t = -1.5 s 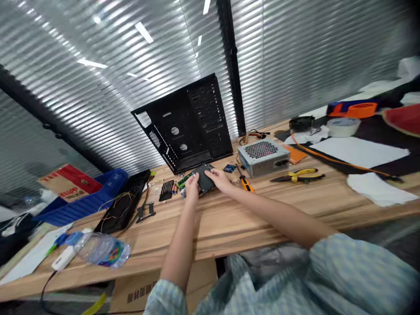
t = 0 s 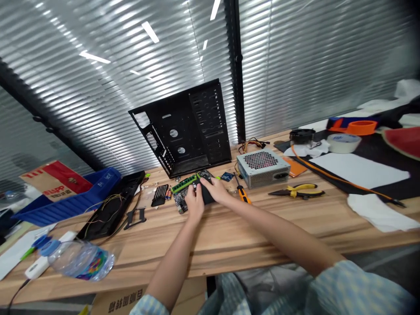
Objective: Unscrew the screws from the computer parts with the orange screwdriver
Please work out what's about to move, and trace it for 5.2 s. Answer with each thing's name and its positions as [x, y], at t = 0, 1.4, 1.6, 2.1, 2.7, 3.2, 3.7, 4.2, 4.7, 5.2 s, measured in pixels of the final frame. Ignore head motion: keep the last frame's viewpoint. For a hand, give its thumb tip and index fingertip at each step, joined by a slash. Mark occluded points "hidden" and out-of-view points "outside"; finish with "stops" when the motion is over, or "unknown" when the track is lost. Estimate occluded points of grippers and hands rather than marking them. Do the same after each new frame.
left hand: [199, 185]/[198, 194] [217, 184]/[206, 185] [214, 188]/[205, 185] [207, 187]/[197, 184] [208, 190]/[202, 184] [208, 192]/[204, 182] [208, 193]/[204, 181] [207, 193]/[204, 182] [209, 191]/[206, 182] [210, 190]/[206, 183]
right hand: [202, 178]/[204, 186] [243, 213]/[240, 203] [244, 205]/[240, 199] [252, 196]/[244, 188] [252, 196]/[247, 189] [254, 179]/[251, 192] [249, 189]/[247, 196] [249, 192]/[246, 198] [250, 195]/[247, 192] [251, 190]/[255, 184]

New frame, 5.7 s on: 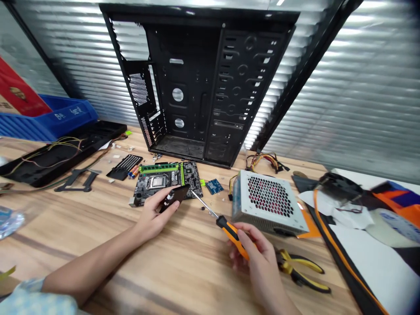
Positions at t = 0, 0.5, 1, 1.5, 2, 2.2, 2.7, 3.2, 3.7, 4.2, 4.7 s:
black SSD drive: [175, 197] [173, 197] [175, 198] [176, 199] [175, 198] [175, 199] [175, 200] [176, 199] [183, 205] [189, 214] [190, 215]
orange and black screwdriver: [225, 226] [223, 225] [224, 226] [228, 228] [226, 227] [226, 228] [228, 227] [228, 226] [239, 227] [251, 226] [252, 219]
left hand: [177, 203]/[179, 188] [178, 201]/[178, 188] [178, 202]/[179, 190] [179, 203]/[180, 191] [178, 203]/[180, 189] [179, 203]/[180, 190] [179, 203]/[180, 189] [179, 203]/[180, 189] [184, 214]/[185, 193] [192, 220]/[196, 200] [192, 222]/[196, 203]
right hand: [235, 231]/[233, 228] [241, 224]/[230, 225] [239, 228]/[234, 223] [230, 241]/[238, 226] [231, 238]/[239, 225] [233, 235]/[237, 223] [231, 240]/[243, 226] [232, 238]/[242, 226] [250, 230]/[249, 226] [271, 234]/[275, 218] [269, 232]/[281, 217]

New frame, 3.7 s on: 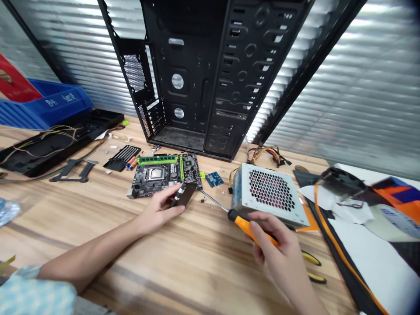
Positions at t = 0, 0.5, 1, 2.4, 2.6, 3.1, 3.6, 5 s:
black SSD drive: [182, 198] [187, 207] stops
orange and black screwdriver: [238, 220] [251, 219] [253, 213] [247, 213] [247, 212] [250, 214] [248, 217] [252, 222]
left hand: [183, 207]/[184, 186] [190, 212]/[195, 193] [191, 214]/[195, 195] [191, 210]/[191, 191] [191, 211]/[192, 191] [193, 216]/[196, 194] [193, 215]/[196, 195] [191, 214]/[193, 192]
right hand: [250, 224]/[248, 219] [272, 228]/[276, 212] [270, 226]/[283, 211] [265, 224]/[278, 203] [265, 229]/[270, 212] [268, 232]/[280, 219] [265, 224]/[269, 213] [267, 235]/[277, 227]

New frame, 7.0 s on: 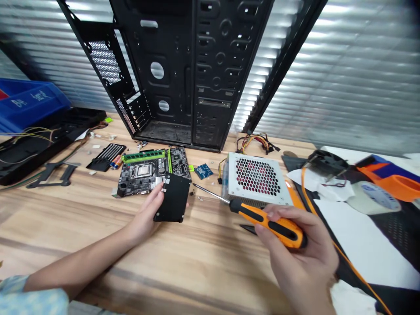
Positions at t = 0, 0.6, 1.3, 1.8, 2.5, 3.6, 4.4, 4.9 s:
orange and black screwdriver: [245, 209] [241, 209] [236, 208] [233, 228] [235, 307] hidden hidden hidden
left hand: [161, 190]/[169, 179] [164, 191]/[173, 180] [166, 191]/[174, 181] [173, 202]/[179, 192] [181, 202]/[185, 187] unknown
right hand: [261, 224]/[277, 218] [258, 223]/[270, 216] [255, 217]/[254, 205] [242, 232]/[233, 227] [242, 250]/[235, 235] [145, 220]/[148, 207] [98, 152]/[103, 155] [105, 152]/[109, 157]

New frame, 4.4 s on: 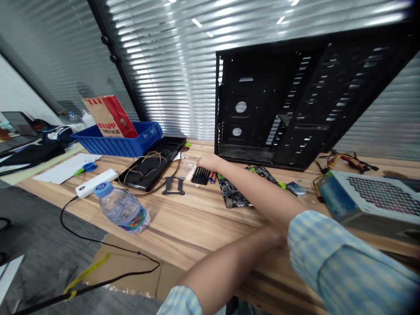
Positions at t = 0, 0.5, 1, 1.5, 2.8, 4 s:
black SSD drive: hidden hidden [292, 215] [305, 216] [313, 225] [309, 231]
small metal precision screwdriver: hidden hidden [203, 148] [346, 206] [365, 225] [348, 222]
right hand: [200, 165]/[200, 168] [201, 166]/[201, 170] [209, 151]/[206, 151] [348, 207]/[337, 206] [358, 217]/[355, 237] [350, 229]/[356, 242]

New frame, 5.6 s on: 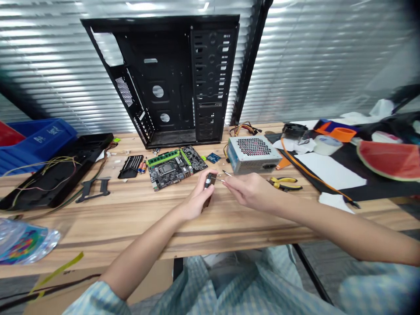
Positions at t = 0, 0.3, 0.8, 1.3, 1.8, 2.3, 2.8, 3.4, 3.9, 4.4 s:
black SSD drive: hidden [209, 192] [211, 182] [207, 190] [208, 186] [207, 194] [205, 194] hidden hidden hidden
small metal precision screwdriver: [226, 175] [224, 175] [226, 173] [220, 176] [221, 176] [221, 176] [216, 152] hidden hidden hidden
right hand: [227, 185]/[229, 191] [231, 180]/[230, 180] [227, 172]/[236, 183] [222, 179]/[225, 185] [219, 175]/[223, 187] [227, 180]/[226, 182] [218, 156]/[221, 157] [123, 165]/[128, 168] [130, 166]/[132, 169] [129, 167]/[129, 171]

